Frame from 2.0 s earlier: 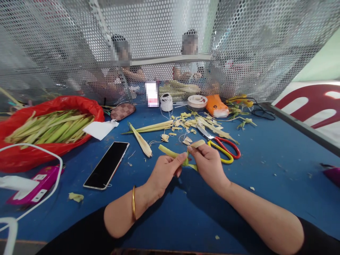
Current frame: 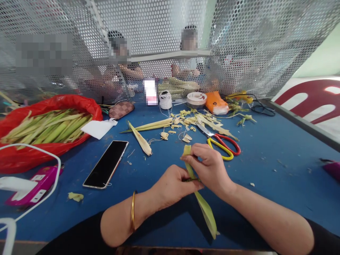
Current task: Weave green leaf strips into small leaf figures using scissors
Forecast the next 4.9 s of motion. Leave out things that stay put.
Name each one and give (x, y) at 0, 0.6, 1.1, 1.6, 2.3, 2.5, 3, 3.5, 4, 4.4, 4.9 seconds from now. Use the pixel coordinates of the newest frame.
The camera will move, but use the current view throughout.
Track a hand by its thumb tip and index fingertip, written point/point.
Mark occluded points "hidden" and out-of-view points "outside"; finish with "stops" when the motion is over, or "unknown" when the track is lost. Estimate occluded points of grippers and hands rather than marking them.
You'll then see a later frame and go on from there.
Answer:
woven green leaf strips: (193, 180) (184, 164) (184, 158) (177, 148) (173, 146) (175, 148) (176, 152) (180, 161) (187, 168) (189, 171) (190, 170)
left hand: (207, 184)/(187, 192) (187, 154)/(192, 166) (187, 152)/(190, 162) (184, 152)/(187, 147) (179, 146)/(178, 146) (179, 149)/(177, 146) (180, 153)/(180, 151) (182, 151)/(188, 161) (194, 169)/(187, 181) (195, 176)/(185, 187) (198, 170)/(196, 181)
right hand: (182, 154)/(191, 166) (183, 147)/(188, 159) (188, 141)/(187, 147) (172, 163)/(174, 168) (179, 162)/(182, 167) (184, 154)/(184, 152) (182, 163)/(189, 175) (188, 148)/(189, 153) (184, 158)/(189, 163) (185, 154)/(187, 160) (187, 147)/(188, 155)

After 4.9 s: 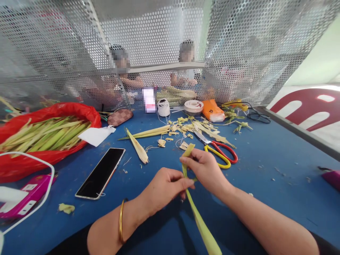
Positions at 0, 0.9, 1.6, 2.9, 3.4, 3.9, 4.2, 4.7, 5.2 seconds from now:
woven green leaf strips: (186, 180) (182, 174) (172, 164) (177, 169) (177, 171) (180, 172) (184, 179) (184, 181) (171, 158)
left hand: (194, 180)/(193, 192) (187, 172)/(187, 182) (180, 166)/(176, 170) (181, 164)/(182, 172) (180, 172)/(183, 174) (182, 171)/(184, 176) (186, 175)/(192, 182) (190, 180)/(193, 191) (171, 153)/(179, 159)
right hand: (183, 156)/(184, 164) (182, 153)/(186, 163) (174, 173)/(182, 188) (178, 158)/(184, 168) (179, 161)/(183, 168) (182, 156)/(184, 162) (182, 156)/(186, 164) (177, 166)/(179, 170) (196, 143)/(194, 140)

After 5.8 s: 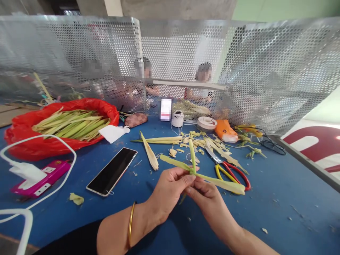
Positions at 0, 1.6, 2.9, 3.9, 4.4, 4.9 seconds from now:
woven green leaf strips: (193, 171) (182, 166) (186, 179) (194, 177) (189, 171) (185, 169)
left hand: (199, 175)/(203, 177) (185, 162)/(188, 168) (192, 179)/(194, 181) (196, 178)/(199, 176) (190, 172)/(189, 167) (187, 170)/(183, 167)

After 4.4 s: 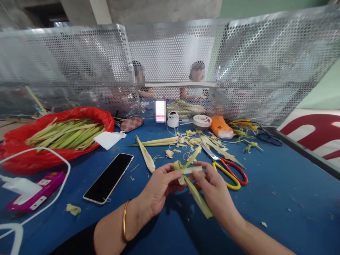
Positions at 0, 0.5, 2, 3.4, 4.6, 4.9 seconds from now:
left hand: (185, 172)/(184, 168) (182, 171)/(179, 168) (194, 179)/(191, 175) (190, 176)/(190, 173) (186, 174)/(183, 171) (188, 178)/(187, 175)
right hand: (192, 169)/(192, 165) (189, 182)/(178, 175) (190, 173)/(190, 177) (188, 171)/(193, 173) (191, 172)/(195, 185) (189, 174)/(195, 188)

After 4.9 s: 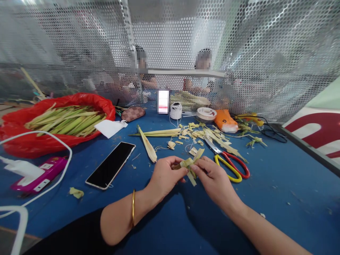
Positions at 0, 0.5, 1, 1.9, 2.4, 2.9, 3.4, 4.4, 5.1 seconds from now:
woven green leaf strips: (189, 165) (192, 178) (200, 187) (192, 174) (191, 173) (184, 162) (185, 161) (182, 160) (182, 161)
left hand: (190, 169)/(188, 166) (189, 179)/(193, 181) (207, 200)/(200, 202) (199, 177)/(203, 184) (195, 173)/(198, 176) (191, 160)/(193, 167) (190, 156)/(193, 170) (190, 156)/(190, 158) (190, 163)/(189, 165)
right hand: (192, 165)/(196, 178) (191, 164)/(192, 170) (194, 161)/(197, 169) (195, 156)/(195, 164) (197, 155)/(199, 159) (180, 176)/(180, 188) (184, 169)/(178, 185) (181, 173)/(184, 193) (200, 156)/(202, 162)

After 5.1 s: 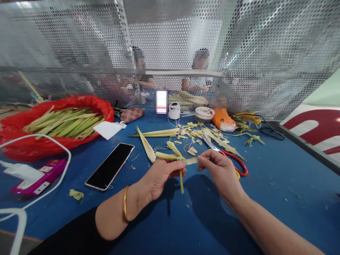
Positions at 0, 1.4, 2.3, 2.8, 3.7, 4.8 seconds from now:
woven green leaf strips: (181, 161) (181, 159) (187, 169) (191, 178) (195, 192) (178, 155)
left hand: (188, 162)/(187, 164) (191, 161)/(190, 160) (190, 160)/(192, 171) (199, 179)/(197, 186) (203, 186)/(204, 197) (187, 157)/(188, 153)
right hand: (198, 156)/(200, 161) (187, 167)/(190, 175) (195, 155)/(195, 163) (195, 159)/(200, 168) (186, 172)/(191, 182) (198, 158)/(198, 156)

